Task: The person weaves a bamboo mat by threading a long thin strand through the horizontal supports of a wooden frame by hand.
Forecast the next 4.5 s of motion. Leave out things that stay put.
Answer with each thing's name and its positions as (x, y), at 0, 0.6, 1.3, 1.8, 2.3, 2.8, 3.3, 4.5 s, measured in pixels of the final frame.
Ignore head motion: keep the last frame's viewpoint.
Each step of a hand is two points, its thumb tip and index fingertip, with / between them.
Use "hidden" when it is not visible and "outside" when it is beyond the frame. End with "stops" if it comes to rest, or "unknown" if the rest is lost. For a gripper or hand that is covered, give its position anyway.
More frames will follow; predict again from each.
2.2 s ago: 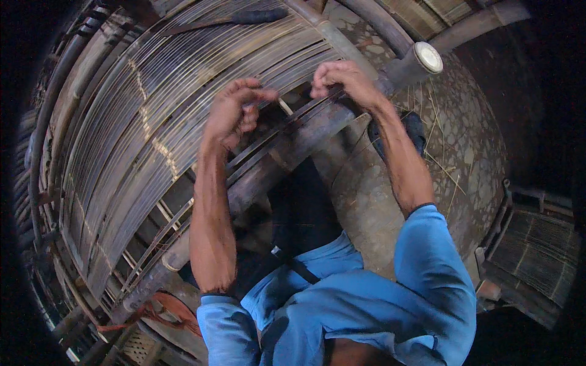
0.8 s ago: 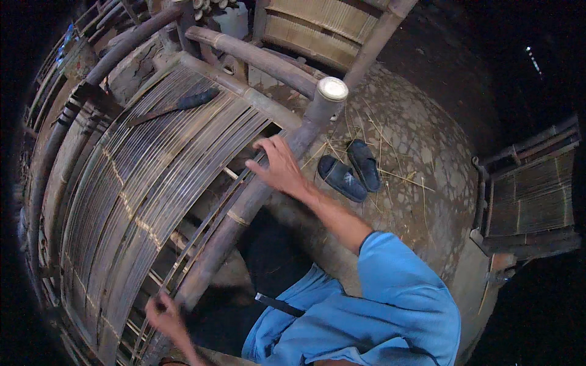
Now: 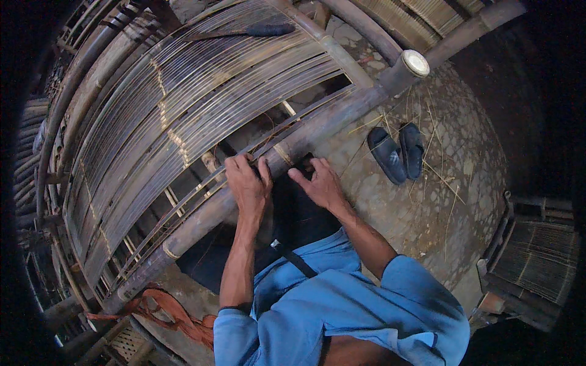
thin reddish string: (270, 137) (260, 243) (248, 257) (297, 173) (279, 140) (265, 139) (279, 126) (328, 158)
left hand: (258, 160)/(252, 160) (236, 212)/(240, 220) (195, 286)/(189, 286) (286, 139)/(274, 139) (277, 145)/(273, 150) (232, 157)/(236, 162) (255, 130)/(249, 129) (255, 176)/(238, 178)
right hand: (294, 171)/(309, 164) (279, 274)/(277, 269) (287, 280)/(288, 272) (304, 196)/(306, 186) (289, 140)/(290, 132) (299, 134)/(301, 126) (303, 105)/(301, 103) (407, 156)/(405, 155)

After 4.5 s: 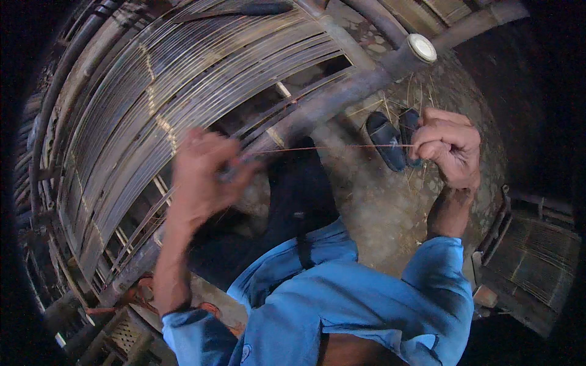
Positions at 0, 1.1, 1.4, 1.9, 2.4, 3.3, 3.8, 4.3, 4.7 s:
thin reddish string: (330, 146) (300, 122) (302, 129) (316, 130) (308, 106) (295, 103) (292, 124) (275, 210) (275, 210)
left hand: (249, 163)/(231, 166) (278, 121)/(260, 125) (283, 124)/(278, 122) (277, 99)/(271, 102) (291, 97)/(298, 110) (281, 98)/(279, 111) (265, 105)/(264, 103) (145, 196)/(136, 190) (151, 198)/(146, 198)
right hand: (416, 150)/(414, 148) (317, 127)/(337, 116) (312, 143)/(310, 146) (341, 155)/(336, 169) (322, 112)/(334, 98) (325, 68)/(330, 94) (290, 178)/(312, 172) (283, 83)/(289, 69) (291, 84)/(302, 73)

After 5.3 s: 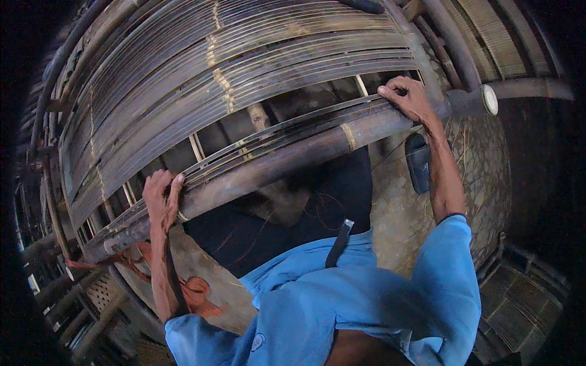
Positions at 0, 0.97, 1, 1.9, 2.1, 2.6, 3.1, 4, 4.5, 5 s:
thin reddish string: (327, 207) (327, 207) (327, 207) (352, 155) (337, 164) (350, 98) (357, 101) (368, 96) (247, 193) (329, 212)
long thin bamboo slat: (273, 127) (254, 137) (253, 136) (370, 119) stops
left hand: (177, 178)/(170, 180) (164, 177)/(159, 173) (164, 176)/(159, 172) (354, 174)/(346, 177) (295, 181)/(292, 191) (318, 95)/(311, 93) (360, 94)/(358, 94) (344, 116)/(330, 116) (123, 269)/(121, 274) (167, 215)/(160, 202)
right hand: (378, 93)/(387, 92) (325, 96)/(335, 88) (324, 96)/(332, 89) (386, 122)/(399, 108) (382, 191)/(378, 155) (372, 91)/(367, 91) (363, 94)/(362, 96) (397, 85)/(391, 88) (417, 97)/(411, 96) (456, 178)/(451, 178)

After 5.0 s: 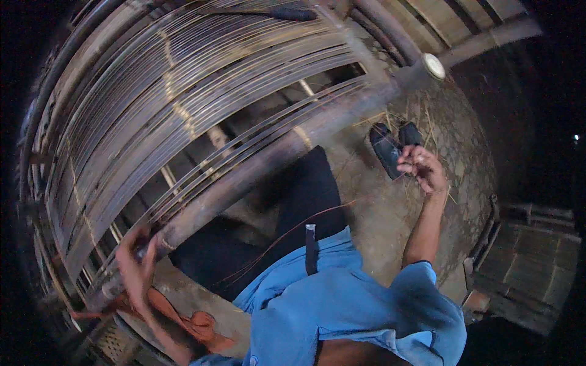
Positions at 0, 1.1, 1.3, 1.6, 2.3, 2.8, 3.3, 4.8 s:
thin reddish string: (307, 220) (283, 227) (283, 227) (283, 227) hidden hidden hidden hidden
thin reddish string: hidden (181, 205) (187, 243) (194, 255) (197, 205) (183, 232) (193, 279) (193, 183)
long thin bamboo slat: (236, 140) (180, 182) (182, 180) (185, 178) (188, 180) (185, 182) (176, 184) (169, 190)
left hand: (150, 242)/(143, 232) (161, 248)/(164, 250) (160, 279)/(170, 285) (176, 303)/(172, 303) (169, 239)/(171, 243) (146, 318)/(168, 318) outside (171, 175)/(168, 174)
right hand: (421, 156)/(416, 158) (197, 182)/(205, 167) (202, 182)/(209, 166) (204, 179)/(211, 165) (203, 181)/(218, 164) (203, 180)/(213, 166) (191, 192)/(191, 173) (187, 167)/(192, 163)

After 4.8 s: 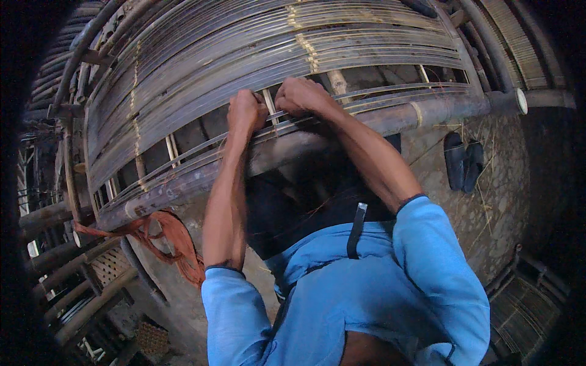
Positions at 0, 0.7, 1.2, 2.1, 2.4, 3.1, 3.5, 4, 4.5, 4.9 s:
thin reddish string: hidden hidden hidden (431, 102) (441, 125) (423, 94) (432, 90) (421, 102) hidden hidden
thin reddish string: (273, 124) (300, 92) (229, 141) hidden hidden hidden hidden hidden (252, 127) (258, 149)
long thin bamboo slat: (270, 116) (270, 116) (270, 116) (356, 90) (356, 96) (354, 97) (354, 97) (354, 97) (354, 97) (251, 124)
left hand: (261, 106)/(256, 104) (230, 100)/(233, 73) (113, 296)/(108, 294) (410, 73)/(396, 77) (409, 83)/(394, 90) (411, 89)/(415, 96) (411, 86)/(405, 92) (414, 96)/(405, 95) (248, 137)/(237, 145) (251, 180)/(252, 183)
right hand: (283, 102)/(286, 101) (300, 77)/(298, 81) (301, 75)/(304, 76) (444, 118)/(442, 119) (471, 160)/(462, 165) (429, 98)/(436, 102) (467, 75)/(466, 93) (418, 109)/(434, 127) (334, 104)/(339, 97) (309, 102)/(333, 108)

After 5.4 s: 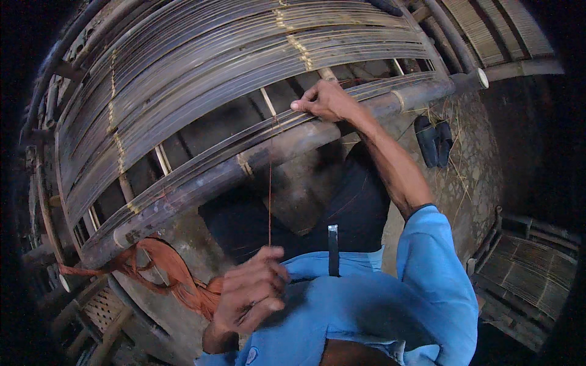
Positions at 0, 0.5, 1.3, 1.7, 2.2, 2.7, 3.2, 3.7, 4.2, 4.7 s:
thin reddish string: (270, 192) (255, 216) (177, 190) (151, 225) (153, 269) (154, 282) (169, 232) (184, 180) (156, 163) (158, 211)
long thin bamboo slat: (266, 122) (180, 168) stops
left hand: (294, 310)/(279, 303) (276, 322)/(263, 321) (194, 210)/(198, 213) (145, 276)/(164, 283) (173, 361)/(173, 349) (172, 361)/(169, 351) (70, 288)/(65, 267) (171, 155)/(170, 154) (154, 182)/(140, 146) (127, 326)/(131, 330)
right hand: (293, 108)/(305, 107) (268, 160)/(263, 139) (236, 190)/(232, 168) (187, 168)/(207, 159) (191, 166)/(210, 156) (171, 240)/(181, 220) (174, 160)/(177, 150) (184, 151)/(188, 149) (167, 153)/(172, 152) (180, 145)/(188, 136)

